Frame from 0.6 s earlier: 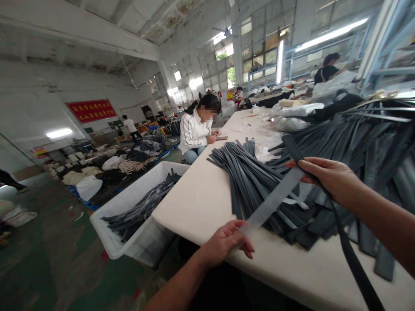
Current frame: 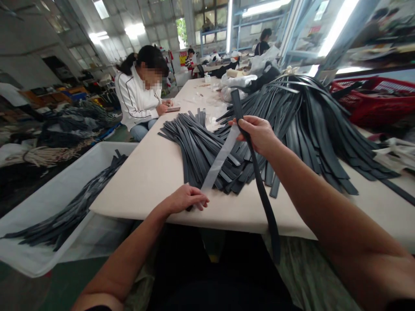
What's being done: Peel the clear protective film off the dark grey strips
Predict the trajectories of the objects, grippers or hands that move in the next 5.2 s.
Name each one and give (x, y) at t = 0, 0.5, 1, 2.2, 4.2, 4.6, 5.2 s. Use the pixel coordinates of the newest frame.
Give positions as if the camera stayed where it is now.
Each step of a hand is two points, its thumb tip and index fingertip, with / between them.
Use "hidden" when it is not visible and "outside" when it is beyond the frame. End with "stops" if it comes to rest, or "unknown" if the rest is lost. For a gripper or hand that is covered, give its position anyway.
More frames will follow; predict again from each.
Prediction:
dark grey strip: (257, 171) (230, 203) (228, 206) (238, 220) (238, 238) (272, 252) (260, 265)
clear plastic film sleeve: (219, 161) (205, 149) (202, 154) (216, 162) (220, 214) (233, 231) (253, 210)
left hand: (208, 197)/(207, 202) (200, 171)/(203, 175) (211, 182)/(213, 184) (247, 229)/(253, 231) (201, 183)/(202, 184) (219, 196)/(210, 181) (217, 204)/(225, 194)
right hand: (238, 121)/(233, 122) (236, 208)/(235, 217) (230, 210)/(229, 221) (247, 243)/(243, 258) unknown

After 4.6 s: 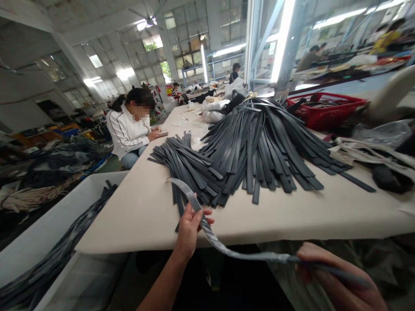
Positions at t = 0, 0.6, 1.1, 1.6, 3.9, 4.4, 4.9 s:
dark grey strip: (253, 257) (236, 268) (237, 267) (254, 285) outside outside hidden
clear plastic film sleeve: (217, 243) (228, 216) (223, 234) (249, 288) outside outside hidden
left hand: (203, 209)/(195, 197) (200, 217)/(210, 208) (208, 199)/(211, 195) (240, 227)/(239, 237) unknown
right hand: (314, 267)/(296, 252) (233, 227)/(221, 235) (237, 226)/(227, 229) (245, 194)/(234, 198) unknown

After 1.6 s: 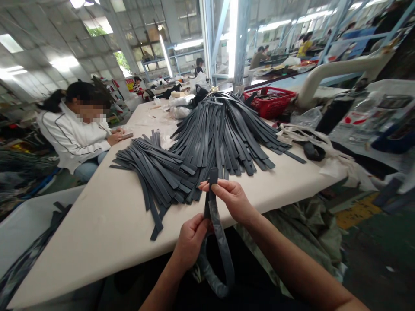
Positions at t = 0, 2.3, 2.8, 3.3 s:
dark grey strip: (226, 268) outside outside hidden
clear plastic film sleeve: (222, 272) outside outside hidden
right hand: (210, 186)/(202, 191) outside outside (342, 201)/(336, 189)

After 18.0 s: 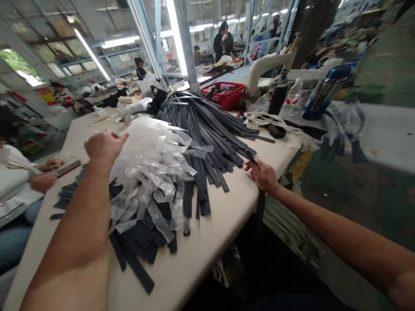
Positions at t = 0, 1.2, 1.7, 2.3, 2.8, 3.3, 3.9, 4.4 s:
dark grey strip: (261, 194) (397, 243) (260, 221) (250, 212) (268, 207) (270, 199) (273, 199) (297, 240)
clear plastic film sleeve: hidden (212, 147) (252, 240) (247, 240) (256, 225) (254, 224) (254, 224) (263, 206)
left hand: (132, 138)/(121, 144) (217, 151)/(219, 151) (250, 269)/(262, 250) (263, 286)/(277, 270) (259, 234)/(258, 229) (258, 242)/(250, 232) (273, 247)/(264, 250) (276, 211)/(267, 213)
right hand: (250, 161)/(246, 166) (378, 223)/(359, 230) (253, 213)/(243, 227) (242, 222)/(238, 227) (262, 216)/(252, 222) (265, 205)/(255, 210) (268, 202)/(258, 207) (293, 246)/(297, 270)

